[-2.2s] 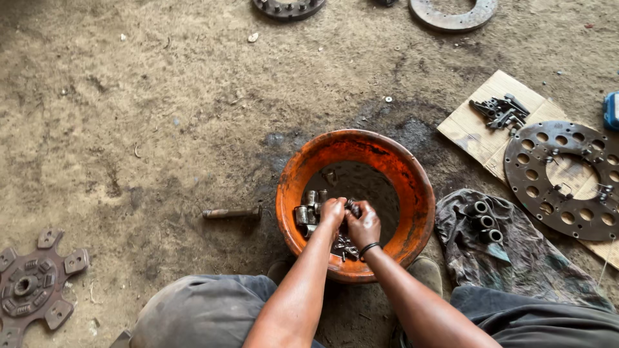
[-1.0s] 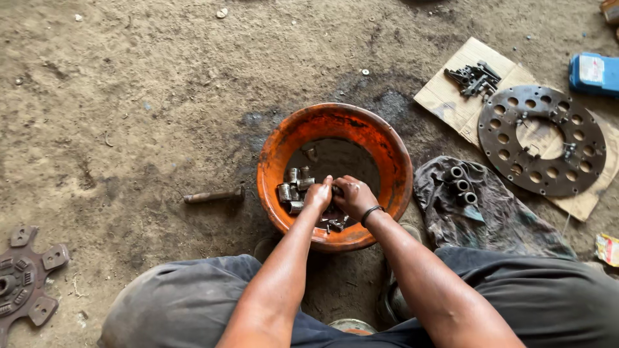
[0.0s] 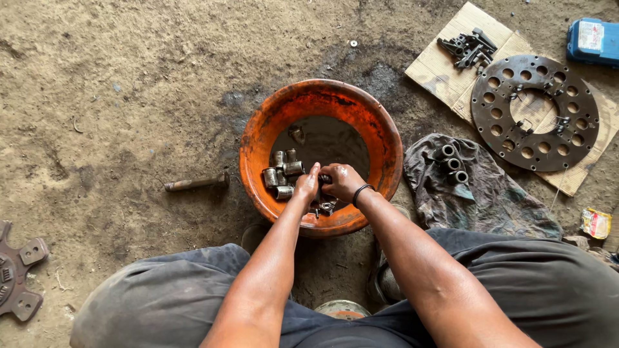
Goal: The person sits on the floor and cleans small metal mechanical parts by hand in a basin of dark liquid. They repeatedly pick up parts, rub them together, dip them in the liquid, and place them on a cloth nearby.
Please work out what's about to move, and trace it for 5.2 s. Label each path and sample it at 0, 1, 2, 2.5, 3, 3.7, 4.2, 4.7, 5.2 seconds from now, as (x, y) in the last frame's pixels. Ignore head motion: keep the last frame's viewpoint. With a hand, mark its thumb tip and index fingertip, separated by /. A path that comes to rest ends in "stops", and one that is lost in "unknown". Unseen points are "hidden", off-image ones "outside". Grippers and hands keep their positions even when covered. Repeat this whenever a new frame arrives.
shiny hollow metal sleeve: (321, 179) (306, 175) (315, 195) (314, 178) (314, 162) (315, 161) (316, 160) (323, 160) (331, 160)
small dark oily rag: (327, 181) (350, 181) (345, 189) (320, 164) (321, 159) (311, 160) (321, 167) (330, 174) (338, 181)
left hand: (317, 164)/(317, 178) (294, 147)/(314, 169) (318, 178)/(317, 185) (319, 165)/(326, 168) (311, 148)/(313, 154) (306, 149)/(308, 152) (307, 149)/(311, 163) (299, 151)/(303, 156) (326, 138)/(331, 145)
right hand: (325, 188)/(319, 174) (351, 185)/(355, 171) (349, 189)/(352, 184) (324, 165)/(334, 167) (318, 162)/(319, 160) (312, 162)/(315, 158) (318, 158)/(328, 162) (316, 153)/(317, 157) (343, 150)/(351, 161)

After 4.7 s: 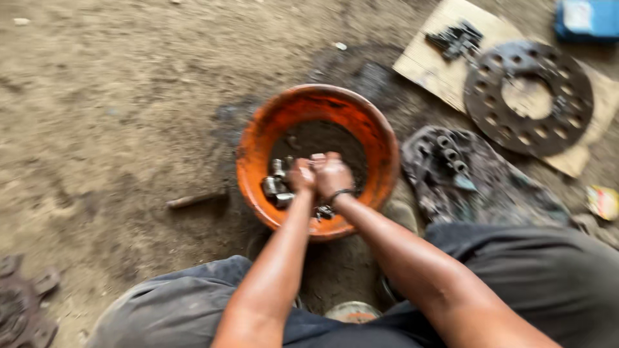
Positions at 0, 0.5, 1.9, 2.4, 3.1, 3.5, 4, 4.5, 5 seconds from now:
shiny hollow metal sleeve: (328, 168) (336, 168) (315, 181) (313, 180) (326, 176) (316, 183) (320, 182) (328, 186) (317, 176)
small dark oily rag: (335, 182) (344, 188) (346, 192) (322, 173) (340, 181) (344, 191) (322, 196) (327, 201) (328, 196)
left hand: (304, 159)/(309, 163) (329, 146)/(335, 154) (312, 175)/(311, 179) (307, 170)/(314, 176) (328, 172)/(323, 172) (314, 176)/(313, 186) (316, 173)/(317, 179) (326, 175)/(318, 181) (309, 161)/(316, 159)
right hand: (320, 162)/(322, 165) (348, 157)/(356, 167) (352, 194)/(351, 192) (320, 177)/(330, 176) (343, 177)/(344, 174) (364, 174)/(370, 181) (323, 204)/(323, 186) (328, 209)/(329, 197) (312, 198)/(305, 185)

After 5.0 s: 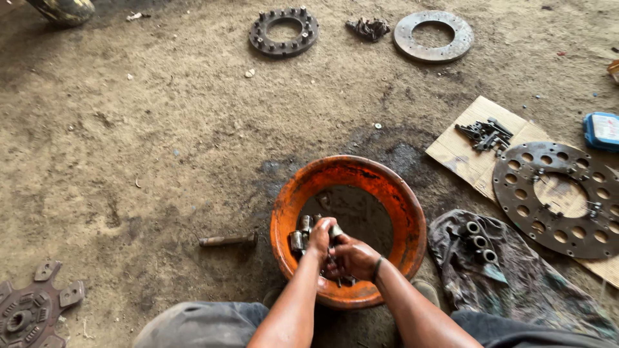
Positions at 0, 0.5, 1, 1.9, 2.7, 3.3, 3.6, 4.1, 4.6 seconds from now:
shiny hollow metal sleeve: (336, 232) (333, 245) (348, 244) (346, 233) stops
small dark oily rag: (343, 254) (345, 247) hidden hidden (342, 247) (348, 241) (351, 238) (356, 233) hidden
left hand: (329, 218)/(335, 217) (333, 239)/(324, 244) (346, 230)/(340, 238) (344, 218)/(344, 231) (346, 219)/(349, 226) (341, 217)/(342, 217) (350, 214)/(349, 212) (346, 219)/(337, 233) (342, 215)/(339, 224)
right hand: (331, 251)/(325, 238) (342, 268)/(334, 257) (347, 262)/(348, 253) (343, 254)/(340, 239) (351, 241)/(348, 237) (334, 257)/(337, 248) (341, 250)/(341, 236) (342, 254)/(343, 242) (340, 247)/(334, 238)

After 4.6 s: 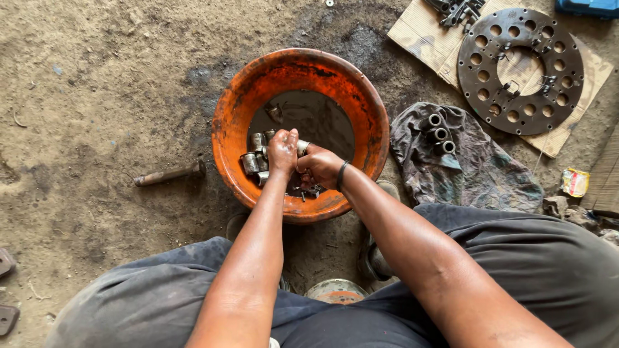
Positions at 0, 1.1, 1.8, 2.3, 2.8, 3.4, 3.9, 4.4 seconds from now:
shiny hollow metal sleeve: (302, 148) (280, 160) (287, 152) (306, 159) (297, 148) (298, 146) (288, 144) (303, 147)
small dark oily rag: hidden (308, 167) (292, 153) (303, 189) (308, 148) (310, 156) hidden hidden
left hand: (296, 129)/(294, 140) (280, 136)/(287, 150) (277, 146)/(278, 150) (305, 143)/(303, 153) (299, 137)/(293, 155) (307, 143)/(298, 150) (295, 132)/(287, 137) (311, 139)/(305, 148)
right hand: (297, 168)/(290, 158) (322, 175)/(323, 172) (291, 181)/(284, 161) (299, 174)/(296, 171) (299, 176)/(294, 162) (306, 170)/(306, 164) (289, 172)/(284, 159) (309, 171)/(306, 162)

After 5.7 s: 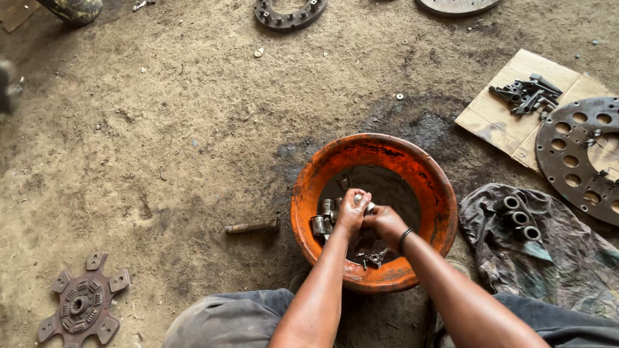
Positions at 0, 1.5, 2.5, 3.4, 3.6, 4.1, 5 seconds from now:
shiny hollow metal sleeve: (365, 203) (356, 218) (363, 249) (353, 225) hidden hidden (370, 232)
small dark oily rag: (366, 237) (399, 223) (405, 218) (356, 211) (357, 220) (354, 211) (374, 210)
left hand: (370, 194)/(367, 194) (354, 211)/(354, 218) (368, 233)/(354, 246) (369, 225)/(363, 219) (361, 219)/(359, 217) (370, 225)/(373, 226) (380, 237)/(368, 232)
right hand: (359, 220)/(355, 217) (399, 239)/(402, 227) (399, 240)/(392, 223) (346, 212)/(363, 211) (350, 228)/(354, 216) (353, 212)/(353, 205) (375, 191)/(373, 199)

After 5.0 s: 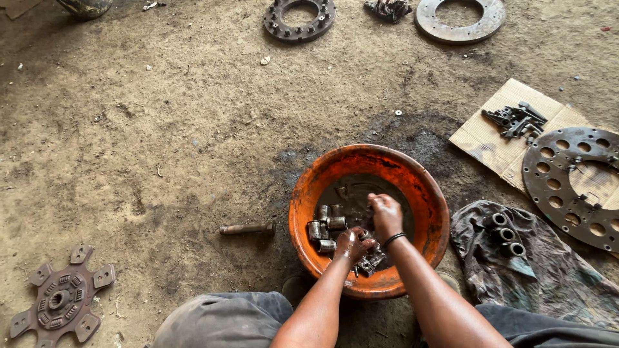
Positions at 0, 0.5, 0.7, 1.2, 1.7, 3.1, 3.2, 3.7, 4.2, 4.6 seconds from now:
shiny hollow metal sleeve: (364, 237) (364, 240) (359, 234) (347, 231) (339, 227) (367, 236) (366, 234) (368, 198) (409, 186) (439, 178)
small dark oily rag: (370, 215) (392, 229) (390, 238) (398, 234) (382, 219) (384, 226) (382, 229) (370, 226) (374, 222) (383, 232)
left hand: (373, 242)/(362, 237) (366, 237)/(359, 239) (358, 225)/(353, 232) (338, 218)/(344, 227) (332, 213)/(341, 225) (369, 234)/(361, 235) (370, 232)/(359, 231) (369, 193)/(363, 190) (346, 206)/(335, 208) (339, 221)/(333, 217)
right hand: (372, 196)/(370, 204) (385, 230)/(392, 228) (391, 244)/(389, 229) (393, 245)/(389, 234) (387, 208)/(382, 212) (387, 219)/(394, 211) (383, 232)/(389, 215) (365, 201)/(369, 190) (368, 215)/(377, 203) (428, 173)/(445, 177)

